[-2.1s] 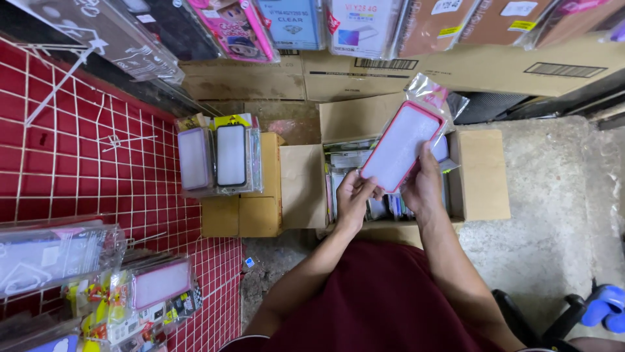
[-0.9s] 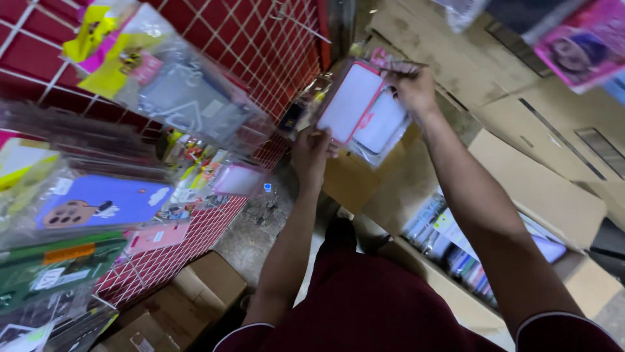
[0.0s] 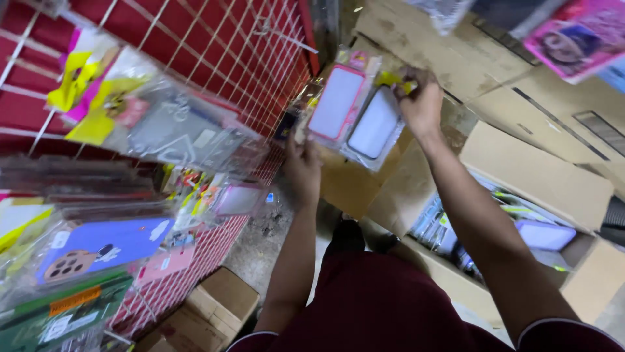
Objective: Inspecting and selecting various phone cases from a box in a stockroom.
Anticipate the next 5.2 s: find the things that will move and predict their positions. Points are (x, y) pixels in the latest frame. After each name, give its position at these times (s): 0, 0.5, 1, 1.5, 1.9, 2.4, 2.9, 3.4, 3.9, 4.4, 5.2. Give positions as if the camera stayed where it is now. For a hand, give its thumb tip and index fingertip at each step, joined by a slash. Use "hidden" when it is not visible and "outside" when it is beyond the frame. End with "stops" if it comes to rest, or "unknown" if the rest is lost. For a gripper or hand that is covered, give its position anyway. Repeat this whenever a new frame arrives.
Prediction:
black-rimmed phone case: hidden hidden hidden hidden (443, 230) (472, 221) (560, 243) (601, 255) (593, 244) (591, 242) (554, 244)
plastic sleeve with yellow CASE header: hidden hidden hidden hidden hidden (479, 215) (571, 237) (612, 249) (606, 239) (611, 238) (600, 233)
white packaging card with lime marks: (463, 221) (463, 221) (493, 227) (492, 222) (484, 221) (494, 231) hidden hidden hidden hidden hidden
left hand: (313, 138)/(297, 127) (456, 180)/(459, 171) (430, 232)/(427, 229) (446, 223)/(441, 222) (450, 211)/(441, 210) (460, 214)/(454, 217) (546, 237)/(540, 227) (557, 288)/(585, 278) (544, 288)/(562, 284) (527, 254)/(519, 244) (502, 250)/(499, 248)
right hand: (396, 87)/(404, 72) (512, 191)/(515, 187) (520, 256)/(523, 252) (506, 257)/(509, 252) (498, 257)/(499, 252) (503, 241)/(488, 240) (571, 243)/(549, 226) (622, 257)/(585, 228) outside/(599, 223) outside/(603, 227) outside

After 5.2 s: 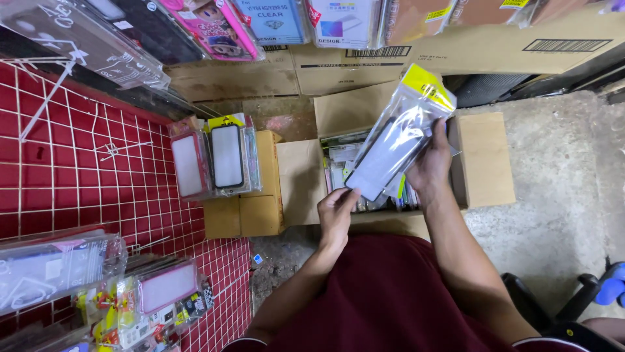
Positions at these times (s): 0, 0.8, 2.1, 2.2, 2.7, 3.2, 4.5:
black-rimmed phone case: (384, 161) (345, 190) (393, 144) (392, 144) (384, 146) (311, 147) (184, 178)
plastic sleeve with yellow CASE header: (403, 131) (413, 122) (401, 131) (400, 131) (392, 134) (314, 136) (183, 167)
left hand: (359, 192)/(358, 191) (318, 207)/(319, 200) (366, 170)/(337, 151) (364, 170)/(327, 149) (357, 174)/(352, 167) (297, 180)/(294, 177) (186, 206)/(175, 210)
right hand: (445, 121)/(418, 109) (435, 117)/(424, 100) (437, 128)/(400, 118) (435, 127)/(399, 118) (430, 122)/(404, 116) (340, 110)/(329, 118) (191, 141)/(186, 114)

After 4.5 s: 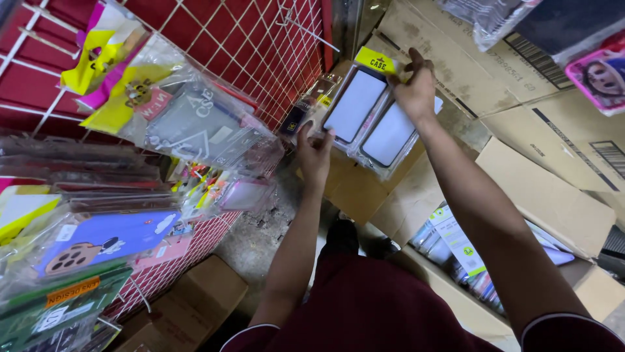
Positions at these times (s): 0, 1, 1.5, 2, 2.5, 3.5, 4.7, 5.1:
black-rimmed phone case: (353, 105) (384, 117) stops
plastic sleeve with yellow CASE header: (359, 94) (388, 108) stops
white packaging card with lime marks: (457, 241) (456, 238) (456, 237) (461, 240) (472, 244) (555, 319) hidden hidden
left hand: (332, 132)/(313, 122) (449, 226)/(449, 218) (433, 242)/(436, 216) (440, 233)/(437, 204) (428, 232)/(428, 225) (568, 298)/(592, 289) (563, 308)/(556, 292) (564, 303)/(560, 292)
right hand: (391, 78)/(413, 48) (506, 257)/(509, 253) (476, 271)/(479, 265) (464, 267)/(467, 261) (469, 264)/(470, 258) (599, 284)/(579, 259) outside/(615, 264) (623, 296)/(612, 264)

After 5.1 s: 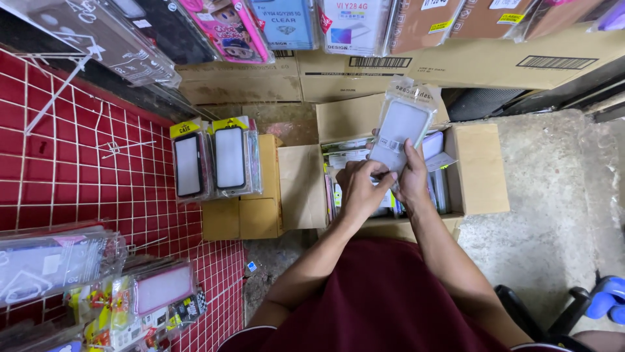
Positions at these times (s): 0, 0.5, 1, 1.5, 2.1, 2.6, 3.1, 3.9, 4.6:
pale-rimmed clear phone case: (397, 138) (399, 135) (395, 139) (399, 137) (405, 133) (408, 133) (409, 135) (366, 181) (393, 137)
clear plastic sleeve with barcode: (401, 129) (402, 127) (399, 130) (402, 129) (408, 127) (413, 127) (419, 124) (439, 113) (404, 125)
left hand: (395, 176)/(386, 171) (394, 176)/(387, 172) (388, 178)/(382, 172) (390, 165)/(392, 154) (388, 180)/(391, 172) (387, 207)/(385, 198) (387, 171)/(376, 165) (336, 204)/(335, 197) (368, 167)/(364, 160)
right hand: (410, 140)/(398, 125) (412, 137)/(398, 123) (407, 137)/(391, 127) (409, 135)/(396, 127) (423, 125)/(391, 121) (441, 121)/(400, 112) (452, 129)/(406, 110) (467, 120)/(446, 95) (434, 134)/(399, 119)

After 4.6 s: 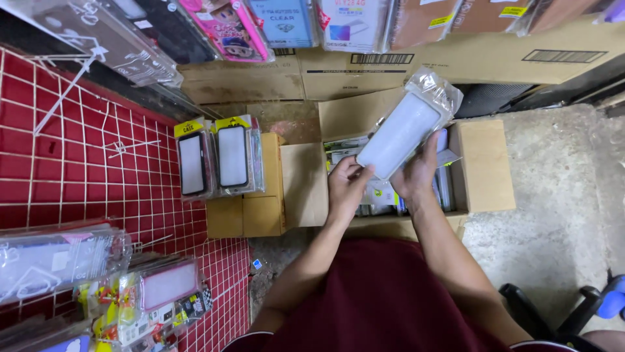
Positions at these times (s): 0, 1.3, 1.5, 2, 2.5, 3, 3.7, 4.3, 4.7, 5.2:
pale-rimmed clear phone case: (397, 136) (260, 160) (239, 165) (227, 162) stops
clear plastic sleeve with barcode: (408, 124) (261, 151) (239, 158) (228, 157) stops
dark-rimmed lilac-tinted phone case: hidden hidden hidden hidden hidden hidden hidden (366, 174) (383, 160) (394, 147)
clear plastic sleeve with colorful logo: hidden hidden hidden hidden hidden hidden hidden (364, 166) (384, 153) (398, 139)
white packaging card with lime marks: (376, 193) (376, 193) (376, 193) (376, 193) (376, 193) (376, 193) (362, 195) hidden hidden hidden
left hand: (372, 166)/(368, 159) (249, 196)/(250, 190) (232, 199)/(233, 196) (241, 199)/(223, 195) (254, 201)/(244, 196) (342, 189)/(340, 185) (343, 208)/(340, 206) (357, 190)/(346, 158) (364, 189)/(359, 175) (371, 208)/(384, 201)
right hand: (439, 133)/(404, 118) (277, 125)/(273, 128) (250, 130)/(248, 132) (240, 130)/(235, 127) (276, 127)/(267, 115) (376, 173)/(374, 166) (380, 198)/(378, 191) (377, 171)/(368, 162) (398, 160)/(378, 148) (422, 137)/(384, 124)

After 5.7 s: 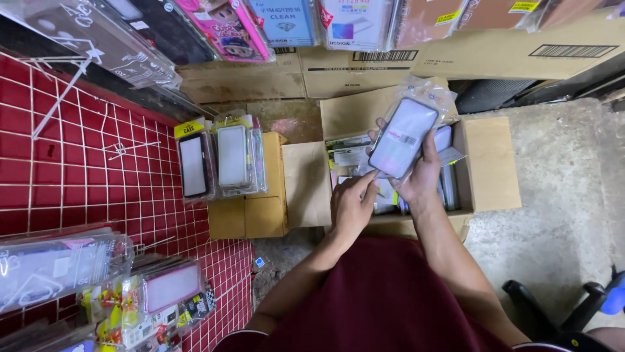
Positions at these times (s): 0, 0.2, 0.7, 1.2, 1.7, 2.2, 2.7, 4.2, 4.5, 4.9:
dark-rimmed lilac-tinted phone case: (403, 138) (402, 140) (400, 141) (392, 153) (379, 170) (359, 184) (395, 144) (227, 167) (188, 173) (192, 167)
clear plastic sleeve with colorful logo: (409, 129) (410, 130) (412, 129) (421, 121) (419, 120) (416, 120) (405, 129) (227, 158) (189, 166) (191, 162)
left hand: (376, 184)/(376, 172) (378, 178)/(373, 169) (374, 174)/(371, 167) (366, 182)/(365, 179) (352, 193)/(350, 184) (336, 200)/(338, 193) (369, 168)/(349, 152) (224, 196)/(226, 198) (186, 199)/(186, 200) (190, 188)/(175, 193)
right hand: (435, 129)/(396, 114) (432, 137)/(399, 115) (427, 143)/(398, 118) (445, 129)/(415, 108) (427, 122)/(409, 102) (422, 122)/(396, 109) (427, 131)/(385, 119) (241, 134)/(237, 130) (199, 141)/(196, 139) (198, 139)/(201, 134)

